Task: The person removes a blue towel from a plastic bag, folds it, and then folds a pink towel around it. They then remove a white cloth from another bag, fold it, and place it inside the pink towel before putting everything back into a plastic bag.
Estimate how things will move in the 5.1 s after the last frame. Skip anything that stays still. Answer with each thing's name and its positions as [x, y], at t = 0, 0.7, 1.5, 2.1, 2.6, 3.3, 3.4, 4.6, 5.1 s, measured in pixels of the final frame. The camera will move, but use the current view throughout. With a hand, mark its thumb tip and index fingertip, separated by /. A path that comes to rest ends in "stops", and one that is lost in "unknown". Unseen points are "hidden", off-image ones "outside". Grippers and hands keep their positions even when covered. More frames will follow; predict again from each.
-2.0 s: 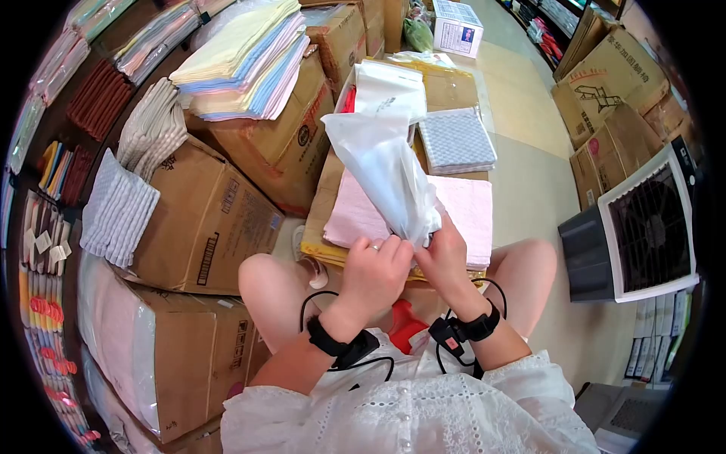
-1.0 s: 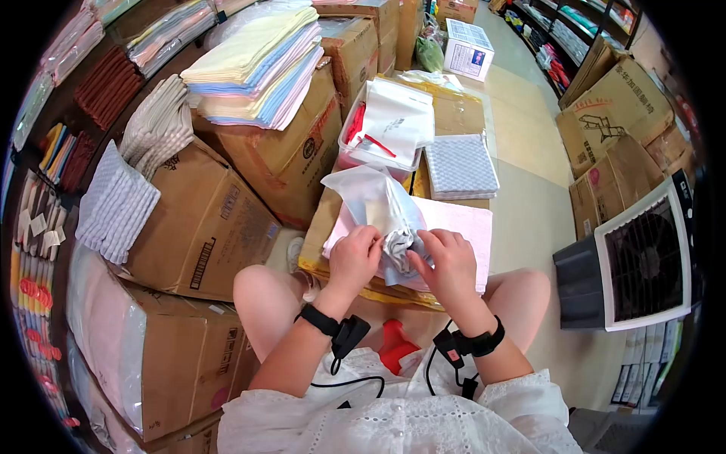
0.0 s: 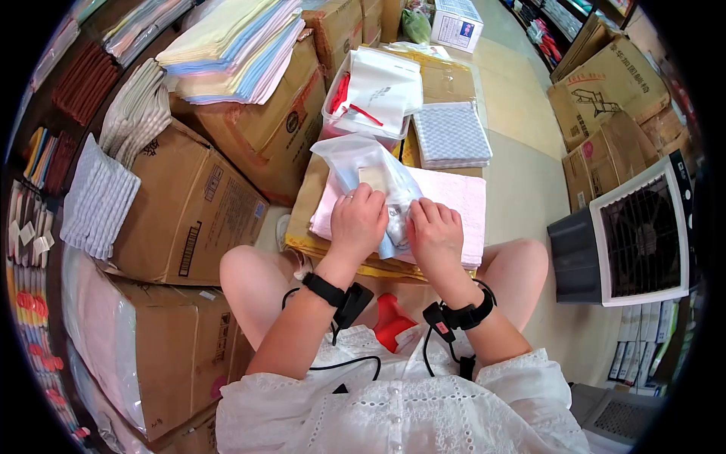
frosted plastic bag: [368, 176] [359, 173] [352, 171] [334, 177] [360, 186] [354, 194] [350, 195] [361, 191] [383, 184]
folded blue and white towel bundle: [388, 209] [384, 204] [372, 196] [363, 203] [380, 202] [362, 209] [357, 208] [363, 202] [384, 202]
left hand: [384, 206]/[381, 200] [390, 213]/[386, 211] [386, 198]/[382, 199] [369, 172]/[361, 153] [386, 176]/[361, 143] [360, 246]/[339, 213] [350, 253]/[326, 230] [334, 224]/[324, 220] [352, 214]/[350, 217]
right hand: [411, 218]/[414, 199] [411, 195]/[415, 193] [397, 231]/[387, 209] [393, 213]/[384, 203] [440, 197]/[429, 181] [402, 221]/[400, 204] [398, 226]/[399, 213] [399, 226]/[406, 225] [415, 184]/[413, 196]

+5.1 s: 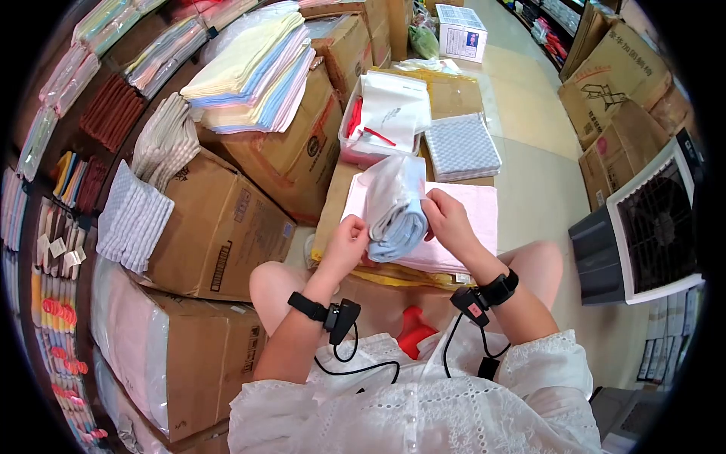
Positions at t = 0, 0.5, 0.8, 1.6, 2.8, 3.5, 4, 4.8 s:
frosted plastic bag: [395, 199] [403, 200] [421, 208] [420, 214] [424, 211] [435, 197] [433, 271] [415, 261]
folded blue and white towel bundle: [397, 216] [409, 187] [423, 196] [418, 199] [426, 193] [439, 175] [434, 253] [418, 242]
left hand: [370, 229]/[368, 231] [365, 171]/[344, 183] [373, 185]/[361, 201] [375, 181]/[366, 195] [420, 170]/[426, 166] [418, 189]/[423, 162] [419, 235]/[415, 224] [402, 246]/[391, 233]
right hand: [423, 197]/[423, 208] [451, 153]/[458, 179] [467, 155]/[475, 185] [456, 163]/[467, 187] [442, 202]/[444, 193] [459, 193]/[465, 186] [453, 238]/[452, 225] [447, 251]/[445, 240]

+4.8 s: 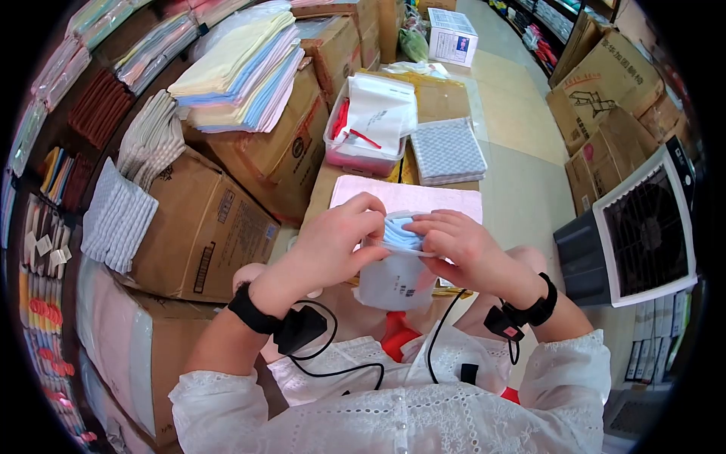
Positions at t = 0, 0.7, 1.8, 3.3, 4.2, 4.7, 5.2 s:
frosted plastic bag: [397, 267] [413, 188] [393, 211] [396, 225] [378, 229] [383, 243] [377, 242]
folded blue and white towel bundle: [400, 247] [418, 176] [393, 211] [396, 221] [382, 226] [389, 240] [384, 240]
left hand: [384, 251]/[374, 238] [385, 193]/[377, 185] [368, 263]/[367, 259] [373, 259]/[370, 268] [339, 241]/[342, 262] [336, 243]/[337, 252] [322, 231]/[328, 237]
right hand: [430, 256]/[428, 245] [454, 204]/[455, 198] [392, 239]/[390, 249] [424, 257]/[429, 269] [444, 213]/[444, 220] [448, 247]/[449, 251] [438, 225]/[437, 235]

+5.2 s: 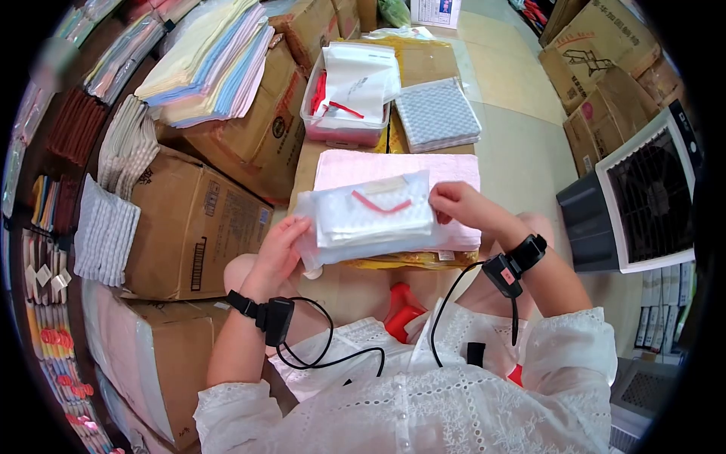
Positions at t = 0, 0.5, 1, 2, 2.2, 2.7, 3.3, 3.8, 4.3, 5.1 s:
frosted plastic bag: [366, 219] [362, 218] [384, 188] [379, 200] [380, 197] [384, 201] [392, 197] [394, 154] [369, 200] [372, 211]
folded blue and white towel bundle: [373, 217] [366, 218] [385, 188] [379, 200] [380, 197] [384, 201] [392, 197] [394, 154] [369, 200] [372, 211]
left hand: [305, 214]/[312, 219] [306, 196]/[308, 200] [364, 215]/[362, 234] [352, 198]/[359, 217] [359, 200]/[362, 208] [362, 205]/[350, 184] [372, 209]/[379, 200] [348, 178]/[391, 185] [391, 220]/[369, 179] [357, 247]/[359, 230]
right hand: [432, 196]/[432, 206] [425, 187]/[433, 198] [455, 178]/[457, 192] [407, 187]/[419, 195] [395, 198]/[403, 188] [410, 213]/[410, 189] [414, 195]/[417, 176] [423, 207]/[424, 163] [421, 191]/[421, 179] [432, 201]/[430, 193]

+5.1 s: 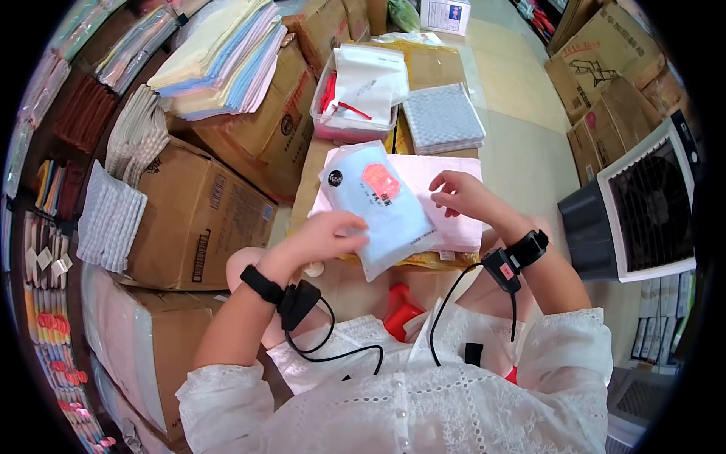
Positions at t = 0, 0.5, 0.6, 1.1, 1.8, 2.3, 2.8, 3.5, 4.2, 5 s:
frosted plastic bag: [377, 208] [380, 208] [381, 208] [377, 240] [384, 152] [394, 195] [392, 190] [393, 195] [385, 192] [384, 202]
folded blue and white towel bundle: [377, 208] [382, 210] [382, 210] [377, 243] [383, 163] [392, 188] [390, 187] [390, 191] [385, 188] [383, 196]
left hand: [361, 242]/[364, 227] [342, 161]/[344, 160] [343, 159]/[344, 158] [344, 235]/[344, 227] [334, 103]/[314, 102] [387, 256]/[384, 254] [396, 234]/[405, 241] [407, 245]/[413, 255] [392, 241]/[393, 260] [396, 194]/[385, 169]
right hand: [435, 201]/[434, 193] [376, 138]/[359, 132] [375, 143]/[358, 137] [428, 212]/[427, 203] [463, 97]/[472, 89] [440, 242]/[443, 235] [408, 220]/[403, 232] [411, 218]/[407, 223] [440, 185]/[436, 173] [404, 251]/[402, 207]

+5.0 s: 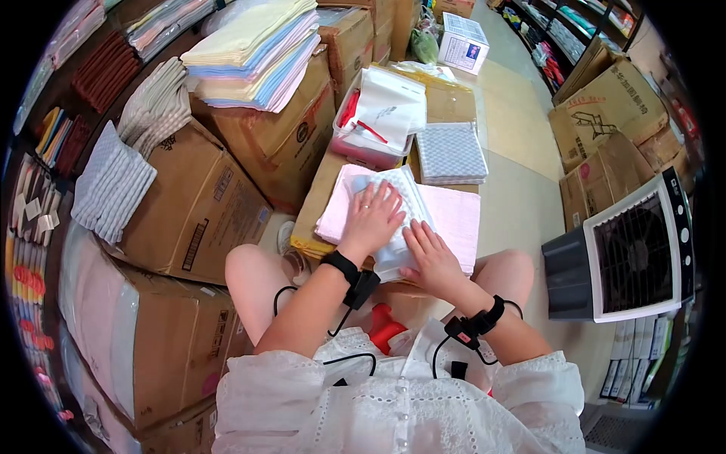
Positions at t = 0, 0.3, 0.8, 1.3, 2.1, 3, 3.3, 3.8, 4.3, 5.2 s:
frosted plastic bag: [391, 221] [396, 220] [413, 216] [420, 223] [387, 219] [399, 224] [399, 214] [397, 204] [417, 234] [413, 219]
folded blue and white towel bundle: [391, 216] [395, 212] [417, 211] [421, 216] [388, 213] [398, 218] [399, 217] [397, 205] [420, 242] [412, 224]
left hand: [404, 215]/[396, 191] [364, 171]/[359, 173] [400, 212]/[393, 182] [412, 223]/[409, 190] [358, 174]/[364, 169] [385, 267]/[387, 274] [356, 223]/[355, 239] [332, 204]/[330, 224] [380, 233]/[382, 209] [387, 145]/[390, 141]
right hand: [404, 269]/[408, 228] [415, 242]/[425, 210] [436, 211]/[442, 179] [443, 213]/[445, 190] [427, 230]/[414, 228] [448, 246]/[450, 254] [454, 219]/[450, 214] [451, 198]/[453, 191] [459, 200]/[458, 196] [444, 155]/[437, 148]

